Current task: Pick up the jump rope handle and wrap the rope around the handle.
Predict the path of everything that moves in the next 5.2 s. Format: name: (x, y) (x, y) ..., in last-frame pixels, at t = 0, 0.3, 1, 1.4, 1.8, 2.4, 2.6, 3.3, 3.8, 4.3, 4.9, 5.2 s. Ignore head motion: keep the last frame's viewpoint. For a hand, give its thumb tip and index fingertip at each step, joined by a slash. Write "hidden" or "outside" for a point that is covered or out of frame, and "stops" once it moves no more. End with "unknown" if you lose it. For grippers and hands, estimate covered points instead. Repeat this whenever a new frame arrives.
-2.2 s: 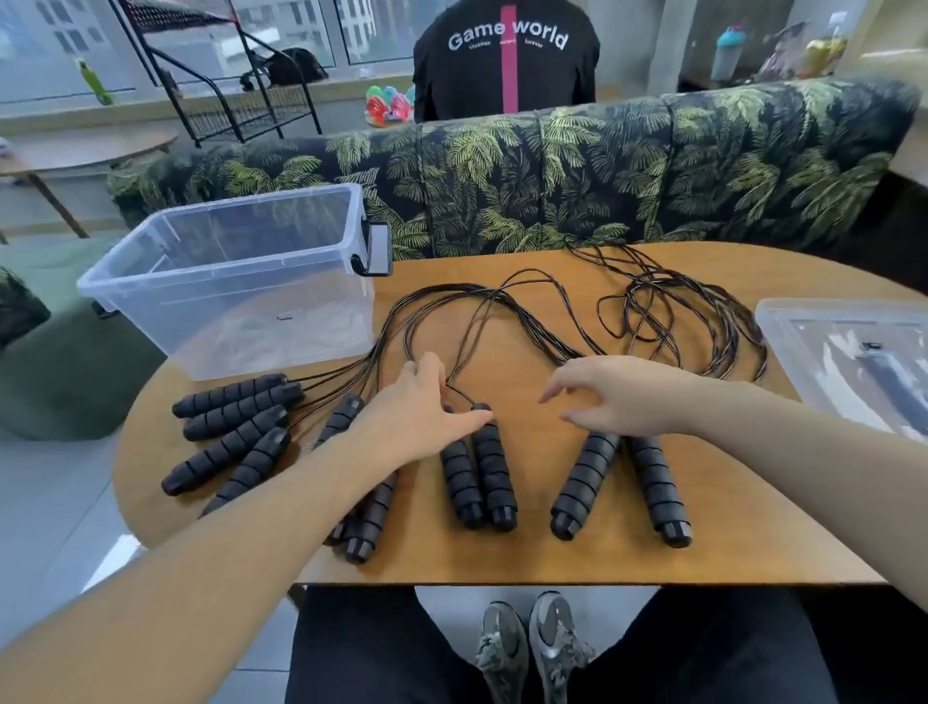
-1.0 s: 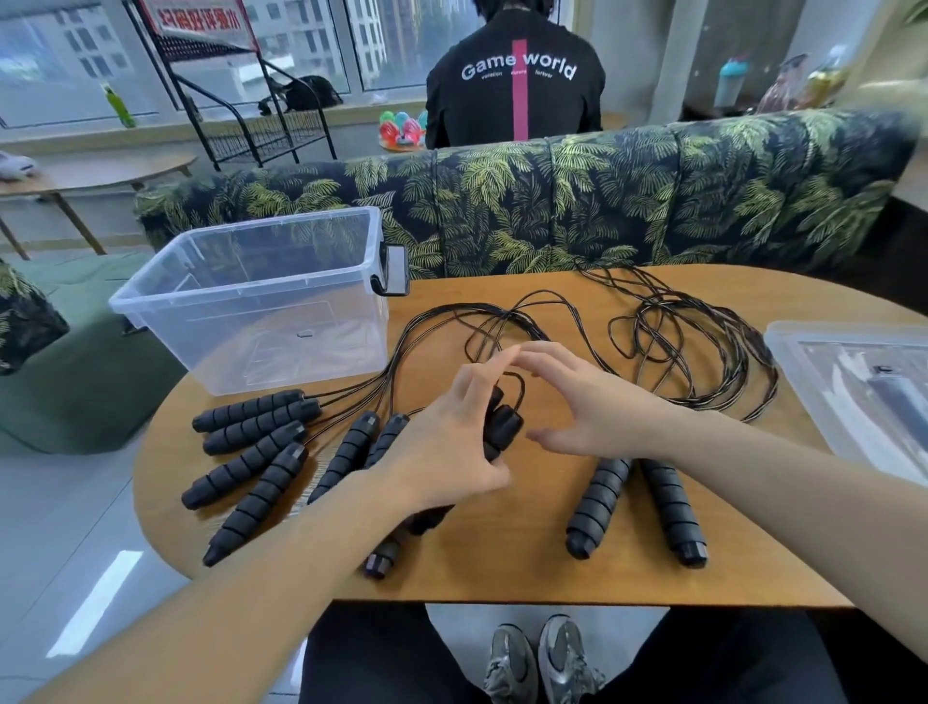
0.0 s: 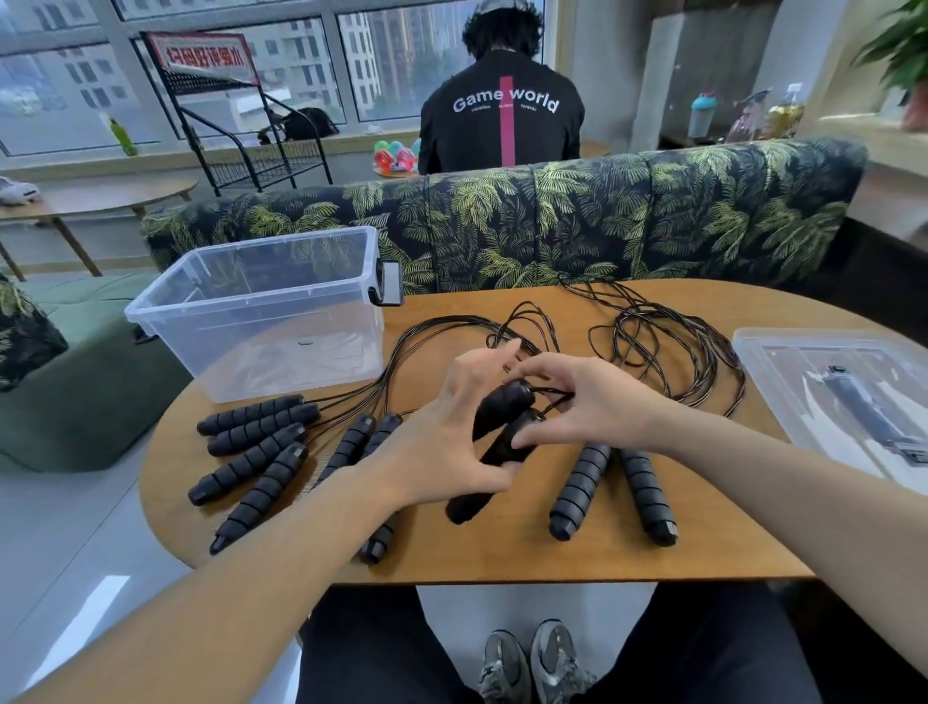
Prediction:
black jump rope with paired foam handles: (493, 447) (535, 462) (496, 408) (489, 432) (460, 426) (435, 380) (419, 374) (406, 362) (383, 354) (423, 371) (457, 463) (433, 435)
left hand: (515, 465)/(518, 343) (529, 436)/(507, 364) (510, 433)/(498, 355) (503, 414)/(506, 382) (484, 427)/(489, 423) (459, 376)/(459, 378) (439, 355)/(442, 365) (451, 372)/(452, 372) (414, 353)/(421, 357) (432, 401)/(450, 386) (446, 498)/(454, 438) (450, 448)/(440, 452)
right hand: (515, 435)/(506, 384) (511, 393)/(514, 391) (512, 345)/(520, 355) (500, 320)/(516, 332) (529, 305)/(528, 303) (537, 317)/(541, 347) (526, 332)/(518, 360) (450, 431)/(468, 437) (482, 434)/(506, 453) (504, 433)/(528, 452) (447, 387)/(478, 375) (435, 381)/(471, 383)

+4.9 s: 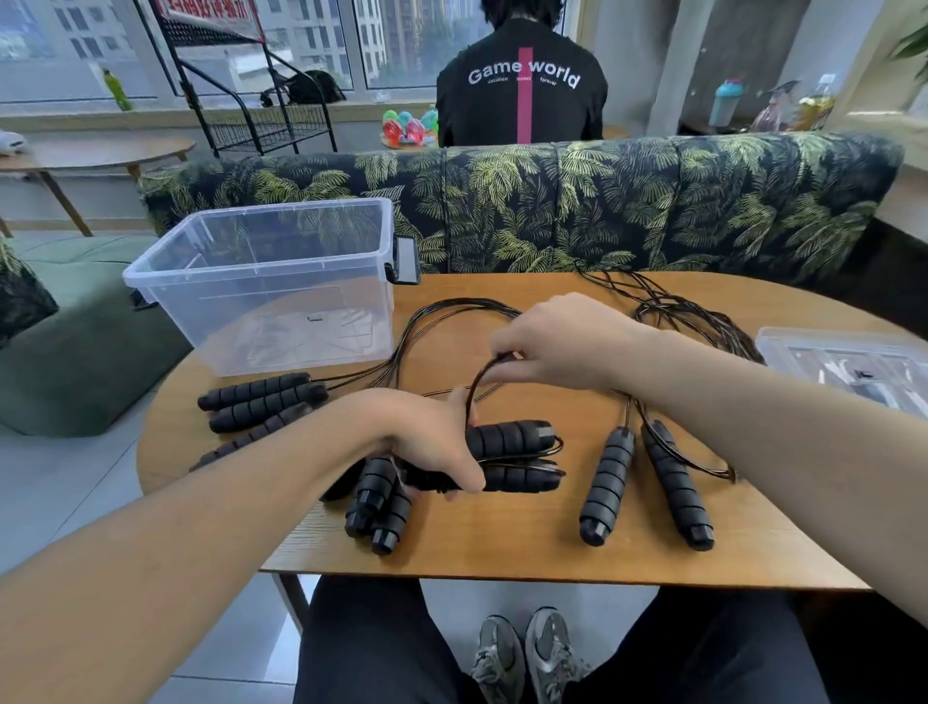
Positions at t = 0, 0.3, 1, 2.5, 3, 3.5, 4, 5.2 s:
black jump rope with paired foam handles: (486, 457) (462, 426) (440, 382) (469, 411) (467, 471) (453, 421) (446, 378) (478, 443)
left hand: (468, 492)/(474, 428) (471, 438)/(459, 442) (475, 401)/(445, 374) (440, 404)/(463, 408) (456, 469)/(466, 404) (465, 415)/(462, 396) (448, 408)/(439, 371) (458, 427)/(465, 436)
right hand: (475, 375)/(506, 363) (463, 368)/(500, 372) (490, 393)/(495, 420) (502, 410)/(519, 404) (464, 405)/(495, 409) (434, 369)/(485, 397) (467, 408)/(494, 450) (493, 414)/(507, 410)

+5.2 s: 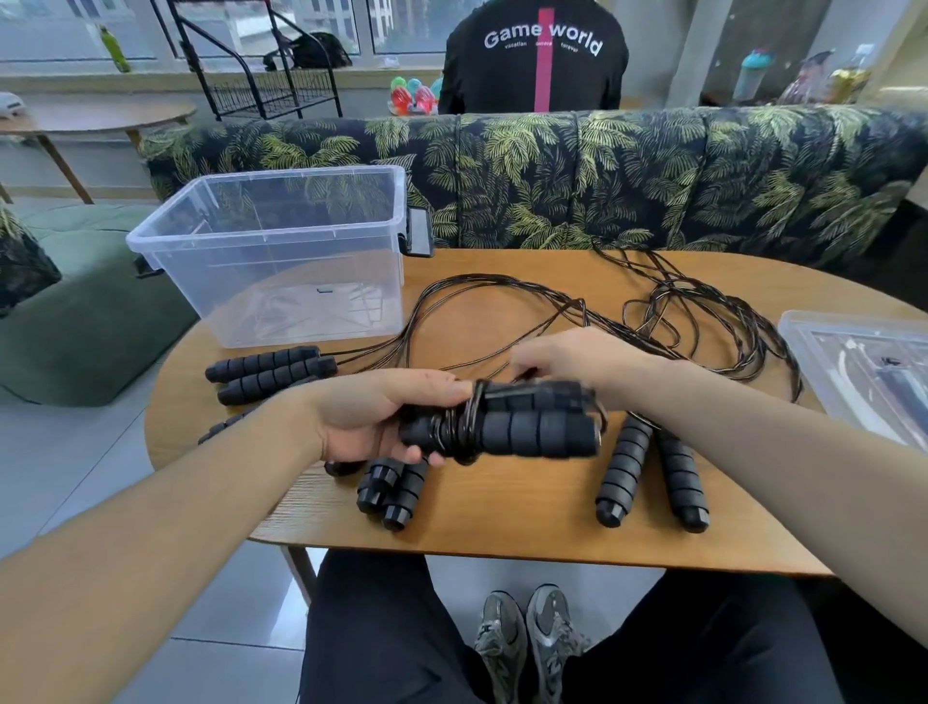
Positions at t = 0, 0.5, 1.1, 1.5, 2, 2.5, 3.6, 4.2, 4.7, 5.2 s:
black jump rope with paired foam handles: (496, 421) (455, 408) (444, 350) (453, 353) (405, 350) (523, 350) (428, 356) (522, 352) (474, 348) (487, 345)
left hand: (480, 404)/(483, 414) (473, 403)/(470, 368) (455, 362)/(433, 336) (462, 344)/(476, 349) (406, 345)/(430, 359) (529, 343)/(553, 343) (441, 345)/(439, 352) (531, 344)/(567, 367) (490, 336)/(513, 356) (481, 335)/(526, 353)
right hand: (511, 392)/(524, 388) (472, 361)/(496, 367) (500, 373)/(521, 399) (509, 406)/(528, 410) (632, 363)/(621, 361) (567, 373)/(584, 387) (608, 388)/(594, 383) (548, 386)/(541, 388) (571, 419)/(555, 363) (511, 407)/(503, 312)

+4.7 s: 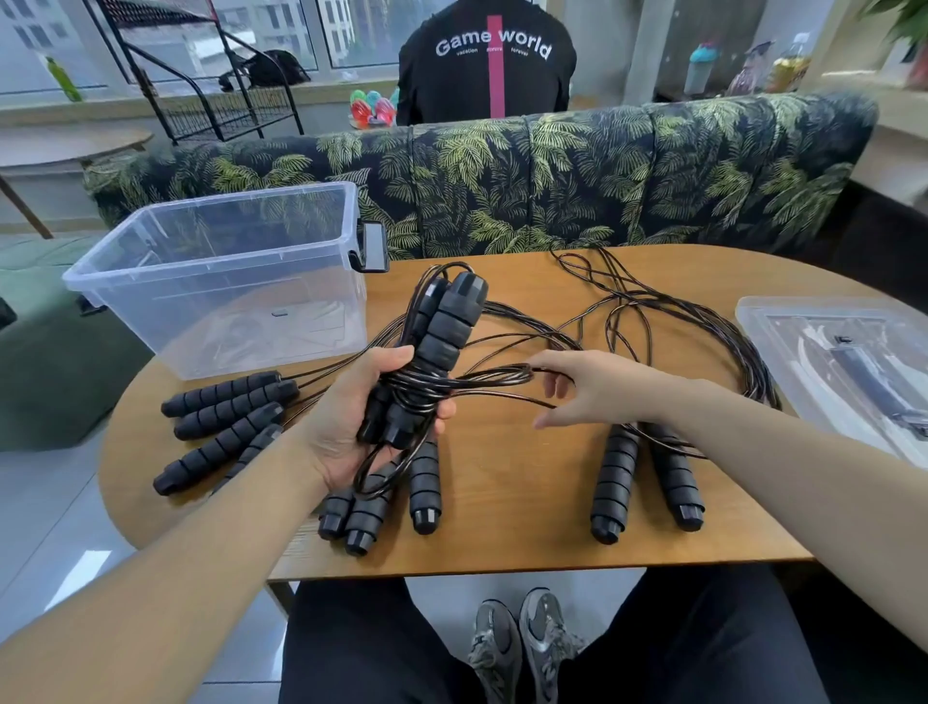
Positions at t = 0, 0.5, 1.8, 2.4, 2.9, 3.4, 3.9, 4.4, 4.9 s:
black jump rope with paired foam handles: (425, 363) (435, 359) (402, 357) (468, 397) (463, 407) (407, 355) (403, 372) (386, 379) (432, 453)
left hand: (428, 353)/(460, 369) (425, 350)/(472, 365) (398, 346)/(409, 358) (459, 416)/(459, 377) (459, 432)/(458, 372) (433, 376)/(413, 343) (415, 389)/(409, 357) (379, 349)/(418, 393) (450, 439)/(432, 423)
right hand: (532, 424)/(514, 369) (467, 419)/(452, 324) (456, 378)/(463, 399) (509, 381)/(520, 390) (458, 329)/(495, 365) (427, 358)/(431, 388) (453, 400)/(474, 435) (474, 390)/(486, 418) (470, 404)/(504, 402)

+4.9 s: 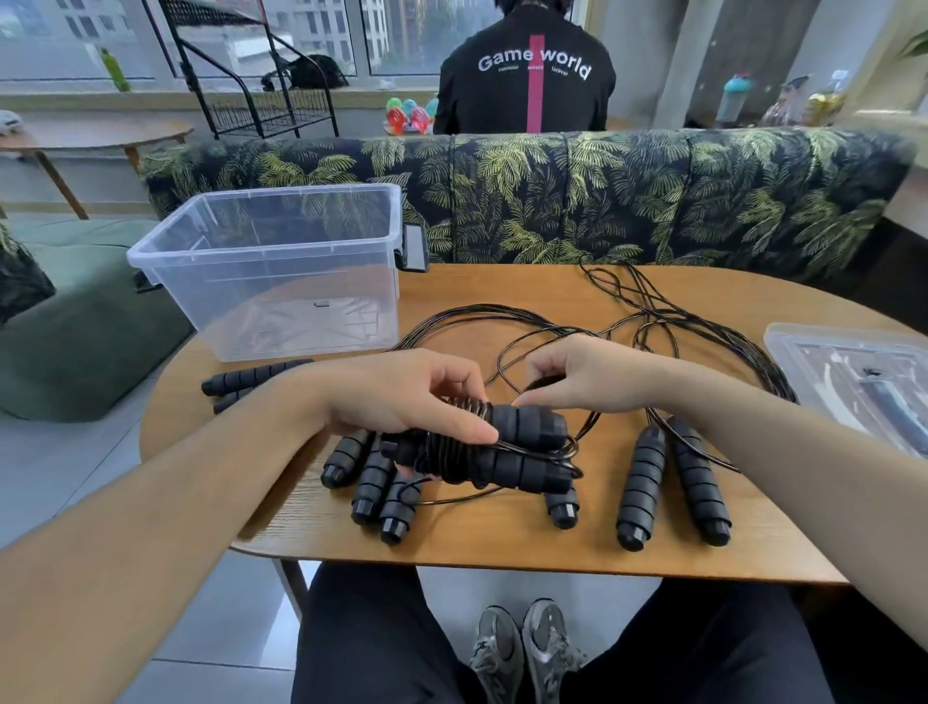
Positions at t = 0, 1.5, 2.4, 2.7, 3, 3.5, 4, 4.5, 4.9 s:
black jump rope with paired foam handles: (476, 446) (448, 391) (445, 395) (468, 399) (490, 407) (493, 419) (443, 398) (461, 409) (477, 415)
left hand: (499, 432)/(480, 416) (456, 369)/(476, 387) (452, 347)/(490, 397) (489, 346)/(509, 405) (530, 404)/(526, 360) (529, 439)/(514, 363) (490, 373)/(458, 373) (485, 390)/(491, 357) (501, 367)/(513, 386)
right hand: (511, 403)/(545, 403) (500, 379)/(493, 409) (553, 399)/(582, 425) (542, 392)/(609, 405) (537, 364)/(558, 375) (501, 366)/(520, 377) (490, 383)/(499, 397) (519, 436)/(537, 457) (542, 418)/(510, 391)

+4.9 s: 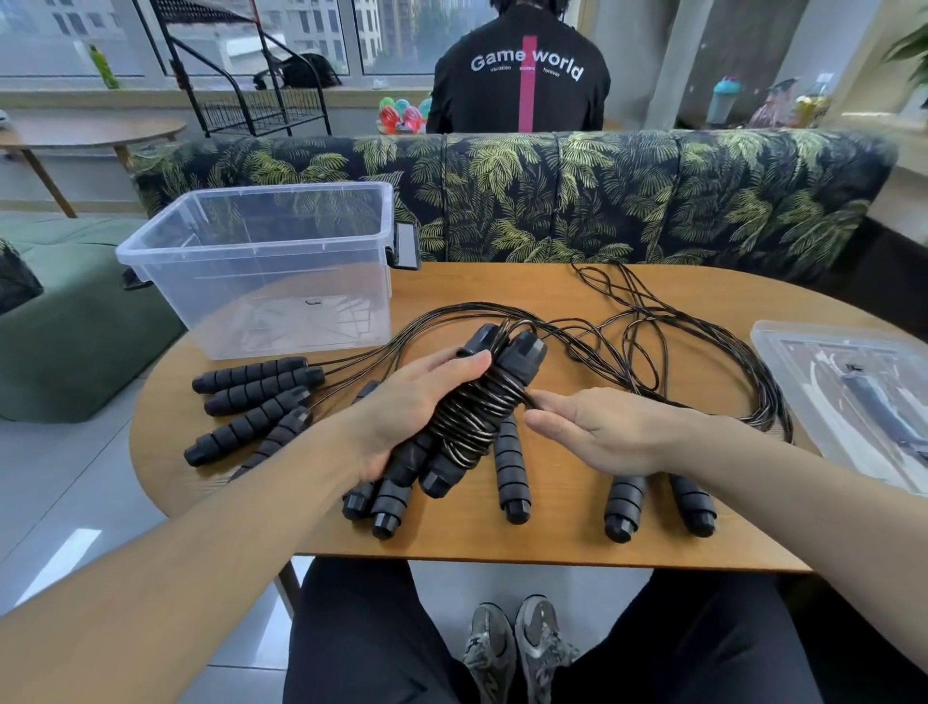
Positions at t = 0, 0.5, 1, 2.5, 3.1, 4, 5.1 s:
black jump rope with paired foam handles: (467, 409) (473, 443) (495, 446) (488, 409) (478, 417) (476, 414) (478, 408)
left hand: (490, 361)/(502, 380) (492, 458)/(530, 405) (513, 468)/(502, 391) (505, 343)/(504, 304) unknown
right hand: (530, 411)/(500, 386) (531, 434)/(529, 433) (512, 418)/(524, 403) (519, 319)/(512, 296) (507, 341)/(503, 352) (522, 350)/(524, 367) (516, 379)/(539, 368)

